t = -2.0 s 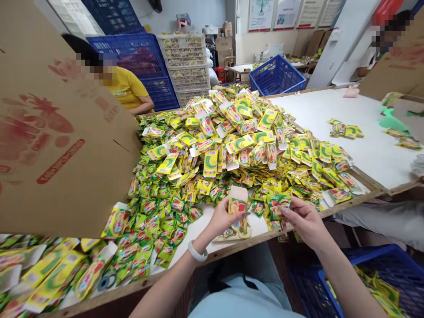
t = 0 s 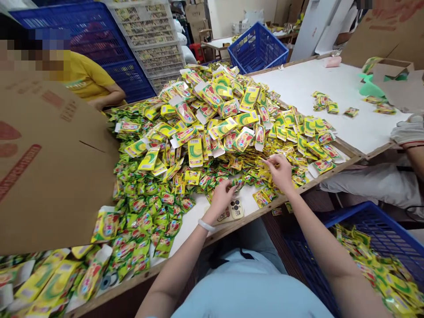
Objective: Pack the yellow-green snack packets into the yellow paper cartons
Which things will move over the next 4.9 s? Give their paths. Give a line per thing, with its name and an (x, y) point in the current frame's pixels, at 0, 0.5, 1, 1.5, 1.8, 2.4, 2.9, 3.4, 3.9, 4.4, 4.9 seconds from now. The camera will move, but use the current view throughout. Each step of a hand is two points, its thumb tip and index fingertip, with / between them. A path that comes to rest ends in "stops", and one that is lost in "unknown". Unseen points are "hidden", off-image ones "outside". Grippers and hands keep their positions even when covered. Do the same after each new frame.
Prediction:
yellow paper carton: (195, 152) (195, 152) (189, 154) (206, 180) (232, 203) (243, 224) (306, 137) hidden hidden hidden hidden
yellow-green snack packets: hidden (240, 192) (252, 199) (263, 178) (241, 182) hidden hidden hidden hidden hidden hidden
yellow paper carton: (244, 139) (244, 139) (244, 139) (244, 139) (244, 139) (244, 139) (244, 139) (244, 139) (244, 139) (247, 138) (249, 155)
yellow-green snack packets: hidden hidden hidden hidden hidden hidden hidden (225, 176) (246, 180) (280, 187) (259, 170)
left hand: (238, 187)/(235, 191) (242, 196)/(240, 190) (186, 161)/(199, 153) (222, 181)/(222, 179) (251, 206)/(248, 198) (255, 234)/(258, 201) (244, 182)/(249, 166) (224, 176)/(225, 174) (245, 183)/(242, 185) (248, 146)/(242, 133) unknown
right hand: (260, 163)/(262, 168) (243, 190)/(246, 186) (247, 199)/(250, 198) (265, 176)/(266, 174) (244, 180)/(245, 176) (250, 211)/(253, 219) (305, 147)/(303, 148) (246, 178)/(245, 181) (251, 184)/(257, 180) (276, 188)/(281, 187) (260, 176)/(263, 173)

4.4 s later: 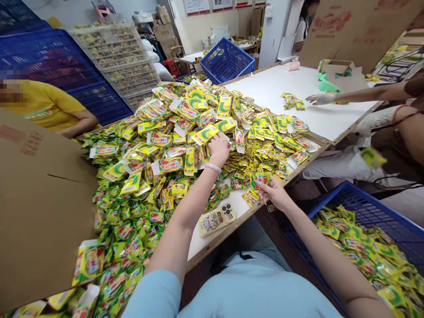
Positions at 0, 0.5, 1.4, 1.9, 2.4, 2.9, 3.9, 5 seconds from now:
yellow paper carton: (225, 141) (229, 158) (241, 205) (245, 211) (251, 197) (303, 108) hidden hidden
yellow-green snack packets: (261, 181) (238, 169) (246, 195) hidden hidden hidden hidden hidden
yellow paper carton: hidden (237, 182) (237, 182) (237, 182) (237, 182) (237, 182) hidden (233, 194)
yellow-green snack packets: hidden hidden hidden hidden hidden hidden (233, 191) (264, 186)
right hand: (257, 182)/(263, 181) (239, 174)/(243, 171) (251, 200)/(251, 202) (254, 214)/(252, 221) (254, 202)/(255, 208) (266, 158)/(269, 153) (232, 193)/(240, 192) (260, 188)/(260, 183)

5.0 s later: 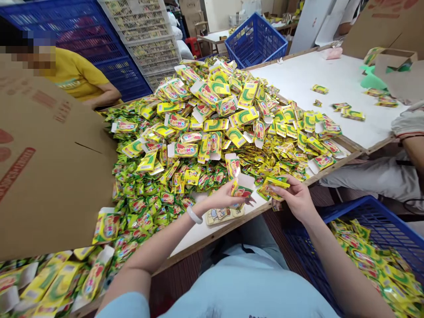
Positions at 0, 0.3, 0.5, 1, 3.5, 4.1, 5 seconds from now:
yellow paper carton: (242, 190) (244, 201) (242, 202) (245, 208) hidden hidden hidden
yellow-green snack packets: (276, 185) (255, 190) (251, 193) (255, 203) hidden hidden hidden
yellow-green snack packets: hidden hidden hidden hidden hidden (245, 172) (238, 201)
left hand: (249, 199)/(249, 192) (256, 212)/(251, 188) (255, 214)/(250, 187) (257, 229)/(254, 194) (215, 200)/(217, 189) (220, 179)/(219, 175) (239, 209)/(229, 183)
right hand: (271, 187)/(271, 181) (252, 193)/(255, 195) (253, 197)/(253, 196) (254, 207)/(260, 209) (266, 198)/(268, 208) (245, 167)/(242, 171) (238, 205)/(236, 205)

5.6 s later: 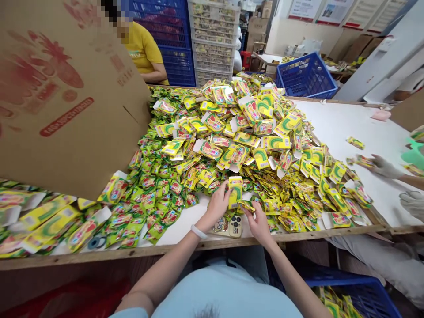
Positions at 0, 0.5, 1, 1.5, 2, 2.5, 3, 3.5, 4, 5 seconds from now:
yellow paper carton: (235, 192) (223, 208) (227, 224) (231, 236) (300, 187) (340, 141) hidden hidden hidden hidden
yellow-green snack packets: (247, 208) (260, 194) (240, 212) hidden hidden hidden hidden hidden hidden hidden
yellow paper carton: (238, 157) (238, 157) (238, 157) (238, 157) (238, 157) (238, 157) (238, 157) (241, 169) (221, 196) (234, 229)
yellow-green snack packets: hidden hidden hidden hidden hidden (244, 199) (237, 197) (260, 200) (244, 208) hidden
left hand: (231, 190)/(231, 183) (235, 217)/(237, 213) (244, 242)/(239, 227) (245, 258)/(243, 247) (227, 205)/(233, 186) (204, 193)/(208, 189) (236, 202)/(236, 203) (228, 168)/(231, 163) (230, 198)/(236, 193) (245, 254)/(242, 244)
right hand: (244, 206)/(244, 203) (253, 201)/(250, 196) (240, 218)/(237, 215) (245, 231)/(243, 233) (304, 197)/(305, 195) (242, 202)/(248, 207) (240, 206)/(245, 195) (258, 203)/(255, 199) (240, 213)/(237, 208) (247, 225)/(242, 238)

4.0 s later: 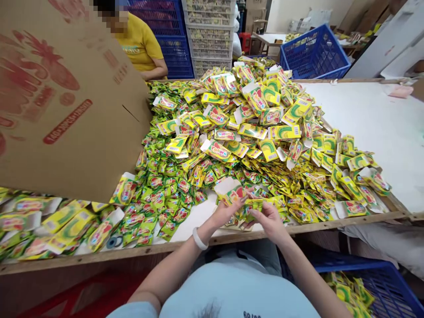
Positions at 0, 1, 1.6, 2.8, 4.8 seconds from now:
yellow paper carton: (231, 193) (246, 227) (375, 152) hidden hidden
yellow paper carton: hidden (258, 201) (258, 201) (258, 201) (250, 194)
left hand: (242, 197)/(247, 190) (259, 254)/(256, 242) (249, 187)/(250, 181) (253, 184)/(255, 180) (263, 210)/(257, 209)
right hand: (252, 211)/(248, 206) (261, 225)/(256, 237) (377, 146)/(377, 162) (270, 190)/(272, 177) (259, 183)/(263, 179)

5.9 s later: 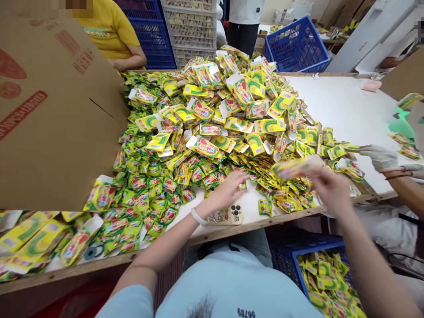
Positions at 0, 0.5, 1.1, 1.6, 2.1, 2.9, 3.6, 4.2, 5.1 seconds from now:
yellow paper carton: (297, 167) (361, 122) hidden hidden hidden hidden hidden hidden hidden
yellow paper carton: (203, 147) (203, 147) (203, 147) (203, 147) (194, 141) (231, 188) (243, 192) (387, 145) hidden
yellow-green snack packets: hidden hidden (237, 175) (240, 180) (255, 183) (242, 171) hidden hidden hidden
left hand: (242, 192)/(250, 179) (225, 167)/(236, 162) (235, 174)/(236, 178) (231, 182)/(236, 183) (208, 149)/(202, 153) (244, 205)/(236, 196) (248, 216)/(252, 188) (213, 158)/(220, 154) (223, 154)/(230, 140)
right hand: (308, 170)/(307, 173) (240, 180)/(238, 175) (243, 176)/(245, 179) (239, 183)/(235, 182) (250, 185)/(248, 183) (237, 176)/(239, 174) (250, 200)/(247, 209) (230, 164)/(224, 153) (250, 189)/(252, 189)

